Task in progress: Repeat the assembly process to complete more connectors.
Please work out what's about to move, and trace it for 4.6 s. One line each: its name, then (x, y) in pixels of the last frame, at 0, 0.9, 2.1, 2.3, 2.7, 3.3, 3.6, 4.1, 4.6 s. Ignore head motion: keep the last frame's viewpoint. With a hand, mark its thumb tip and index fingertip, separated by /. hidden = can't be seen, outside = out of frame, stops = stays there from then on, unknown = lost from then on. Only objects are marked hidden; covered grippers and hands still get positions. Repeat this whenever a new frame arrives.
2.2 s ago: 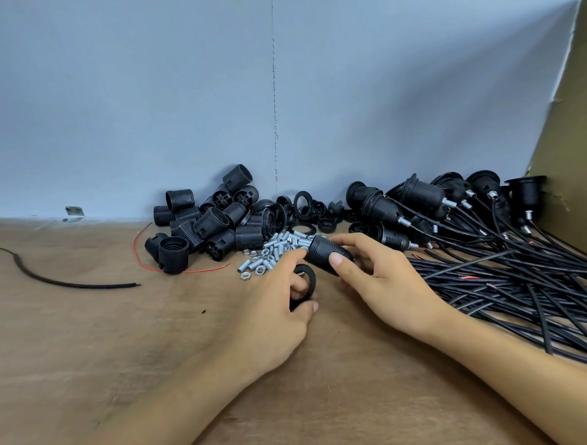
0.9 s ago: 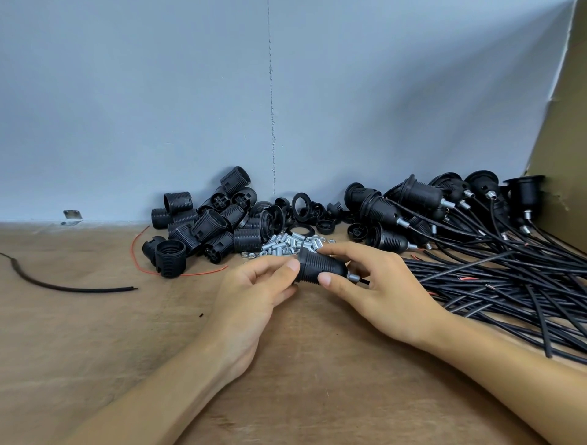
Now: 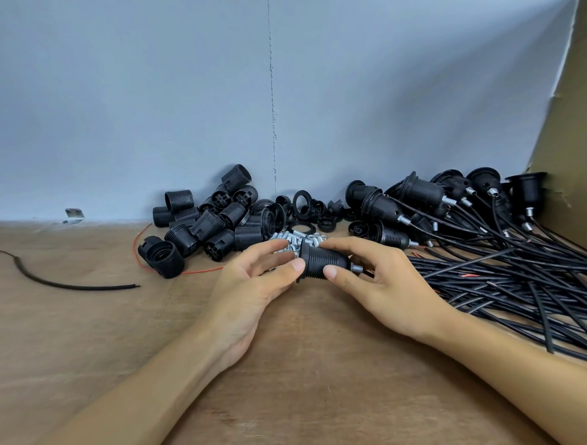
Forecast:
black plastic shade ring: (304, 260) (308, 257) (311, 253) (309, 252) (318, 233) (359, 170) stops
black threaded lamp socket with cable: (325, 262) (327, 259) (330, 254) (329, 255) (334, 234) (368, 172) (367, 177) stops
left hand: (302, 270)/(291, 244) (315, 277)/(292, 245) (305, 293)/(294, 252) (309, 281)/(297, 250) (308, 282)/(307, 263) (306, 284)/(310, 270) (306, 284)/(311, 272) (304, 284)/(312, 275) (264, 279)/(272, 260)
right hand: (329, 268)/(320, 245) (329, 264)/(321, 240) (331, 259)/(323, 236) (328, 260)/(324, 233) (332, 236)/(329, 208) (377, 182)/(377, 161) (383, 184)/(378, 176) (325, 224)/(316, 218) (319, 243)/(309, 234)

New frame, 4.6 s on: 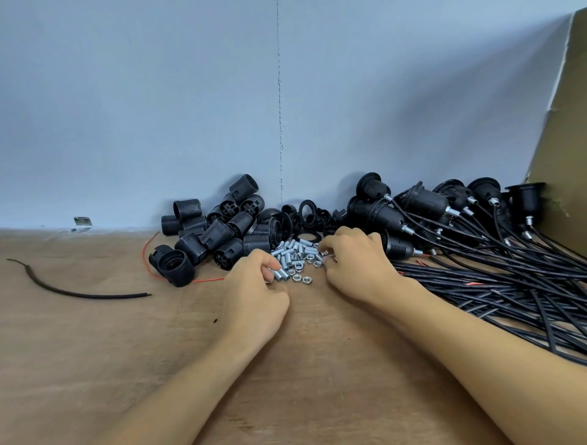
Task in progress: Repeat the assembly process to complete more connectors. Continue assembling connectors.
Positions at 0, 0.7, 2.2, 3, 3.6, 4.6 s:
silver threaded tube: (278, 273) hidden (311, 271) (312, 271) (315, 273) (310, 270)
left hand: (274, 288)/(282, 269) (316, 288)/(316, 291) (310, 274)/(314, 259) (310, 272)/(315, 266) (316, 275)/(315, 264) (310, 276)/(309, 265)
right hand: (327, 252)/(316, 242) (327, 256)/(325, 251) (323, 270)/(318, 268) (320, 273)/(314, 267) (320, 264)/(320, 270) (317, 270)/(315, 271)

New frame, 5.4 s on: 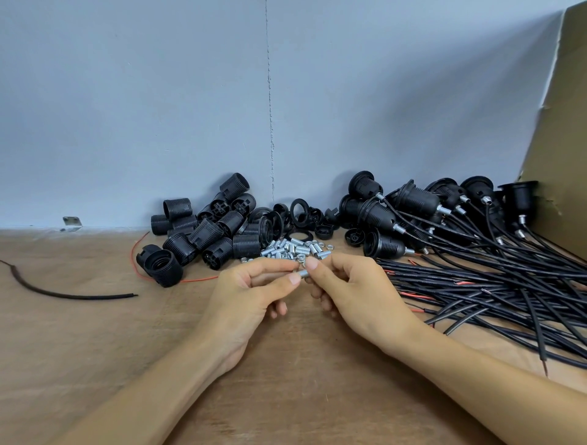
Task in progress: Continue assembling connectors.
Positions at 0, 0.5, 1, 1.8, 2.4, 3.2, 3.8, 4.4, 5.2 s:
left hand: (300, 279)/(302, 266) (303, 281)/(301, 265) (299, 276)/(299, 263) (295, 277)/(294, 263) (298, 275)/(296, 258) (301, 281)/(302, 264) (301, 281)/(302, 264) (306, 270)/(298, 254) (308, 276)/(299, 262)
right hand: (307, 260)/(308, 285) (305, 262)/(306, 291) (304, 271)/(300, 274) (306, 270)/(305, 272) (305, 263)/(308, 274) (311, 253)/(316, 298) (304, 262)/(311, 291) (310, 254)/(314, 293) (308, 258)/(317, 298)

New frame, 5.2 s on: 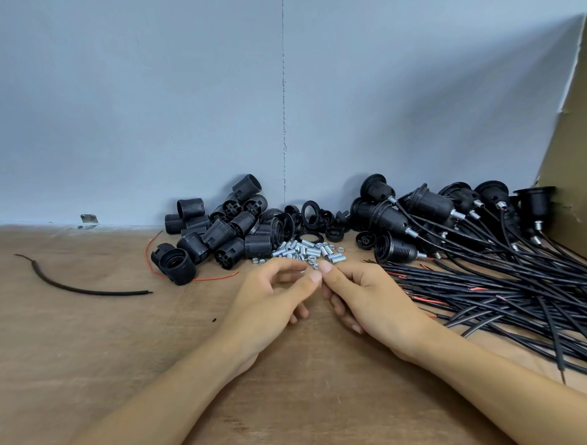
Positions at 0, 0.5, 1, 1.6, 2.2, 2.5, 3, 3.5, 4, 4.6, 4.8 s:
silver threaded tube: (317, 272) (316, 274) (314, 278) (311, 281) (283, 263) (285, 264) (298, 267) (313, 277) (310, 279) (311, 282) (313, 283)
silver hex nut: (320, 272) (319, 274) (316, 277) (313, 280) (285, 262) (287, 263) (300, 266) (317, 277) (316, 279) stops
black domed socket cap: (335, 234) (335, 234) (335, 234) (335, 234) (335, 234) (334, 230) (332, 225) (330, 280) (328, 279) (329, 279) (333, 281)
left hand: (320, 278)/(311, 264) (314, 295)/(310, 269) (322, 278)/(324, 267) (319, 289)/(320, 270) (289, 266)/(285, 260) (293, 267)/(291, 261) (296, 274)/(304, 250) (316, 285)/(310, 277) (313, 283)/(318, 270) (313, 287)/(317, 279) (316, 288)/(322, 275)
right hand: (321, 260)/(328, 301) (321, 261)/(328, 301) (318, 262)/(327, 305) (318, 261)/(321, 301) (327, 265)/(320, 263) (334, 234)/(338, 237) (332, 221)/(330, 225) (334, 279)/(333, 279) (336, 282)/(326, 261) (335, 280)/(325, 259) (335, 265)/(325, 285)

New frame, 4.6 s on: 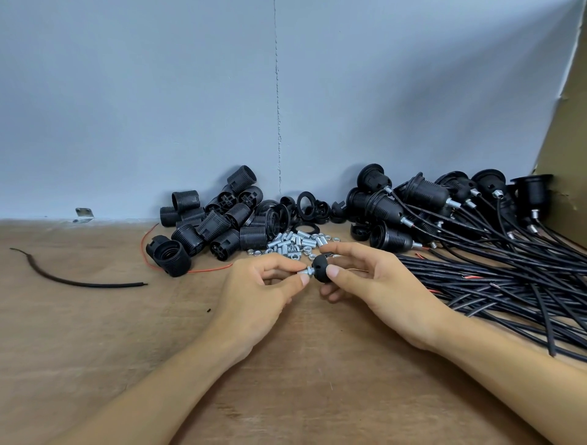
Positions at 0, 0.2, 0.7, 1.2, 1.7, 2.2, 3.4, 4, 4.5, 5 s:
silver threaded tube: (305, 273) (307, 273) (306, 264) (310, 271) (312, 273) (309, 269) (327, 286) (317, 287) (319, 288) (309, 278)
silver hex nut: (310, 271) (314, 271) (309, 263) (314, 269) (317, 272) (313, 269) (331, 285) (320, 285) (323, 286) (312, 276)
black domed socket cap: (322, 268) (326, 270) (321, 257) (325, 267) (328, 273) (322, 269) (341, 285) (332, 283) (334, 286) (323, 275)
left hand: (308, 277)/(311, 269) (310, 278)/(315, 265) (306, 272)/(309, 264) (312, 277)/(315, 267) (314, 277)/(319, 264) (309, 275)/(313, 264) (323, 288)/(330, 287) (320, 292)/(322, 280) (321, 292)/(321, 284) (309, 284)/(310, 275)
right hand: (329, 270)/(319, 249) (329, 255)/(319, 275) (333, 248)/(333, 290) (329, 255)/(322, 269) (335, 245)/(319, 264) (333, 247)/(309, 260) (339, 247)/(341, 286) (388, 291)/(386, 280) (385, 276)/(386, 272) (392, 297)/(383, 285)

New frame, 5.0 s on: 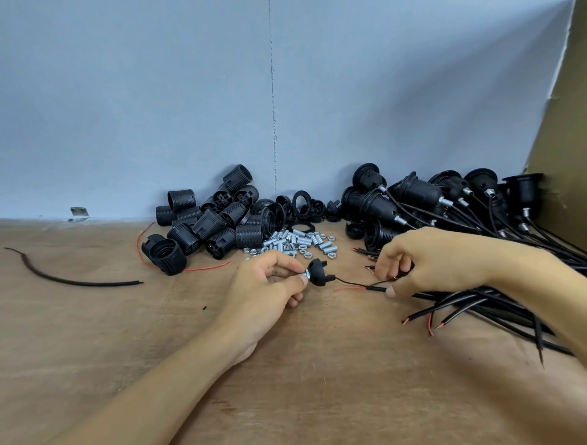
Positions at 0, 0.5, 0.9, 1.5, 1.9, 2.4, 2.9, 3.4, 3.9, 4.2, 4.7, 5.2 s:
silver threaded tube: (304, 275) (281, 260) (274, 259) (283, 257) (286, 257) (286, 261) (286, 263) (290, 264) (291, 262) (312, 268) (308, 256) (320, 261)
silver hex nut: (307, 273) (285, 258) (278, 258) (289, 257) (289, 256) (289, 259) (289, 261) (292, 262) (293, 260) (315, 266) (313, 256) (323, 258)
black domed socket cap: (317, 273) (295, 255) (287, 255) (301, 257) (299, 257) (298, 251) (301, 257) (303, 257) (303, 255) (324, 264) (324, 255) (331, 250)
black cable with red and black leads: (449, 298) (422, 287) (359, 239) (340, 218) (349, 236) (407, 233) (419, 235) (420, 232) (421, 220) (387, 226) (359, 254) (359, 237)
left hand: (304, 281)/(305, 273) (282, 264)/(282, 258) (277, 262)/(274, 244) (282, 255)/(289, 248) (284, 255)/(291, 251) (285, 265)/(286, 258) (287, 270)/(285, 262) (289, 271)/(287, 263) (290, 267)/(288, 261) (313, 276)/(312, 266) (308, 261)/(306, 255) (320, 278)/(319, 262)
right hand: (385, 294)/(377, 282) (354, 281)/(352, 274) (361, 226)/(358, 228) (380, 215)/(380, 213) (342, 237)/(330, 245) (379, 224)/(367, 232) (392, 224)/(382, 227) (387, 224)/(377, 229) (381, 217)/(373, 227) (354, 230)/(352, 251) (335, 253)/(329, 256) (341, 247)/(334, 246)

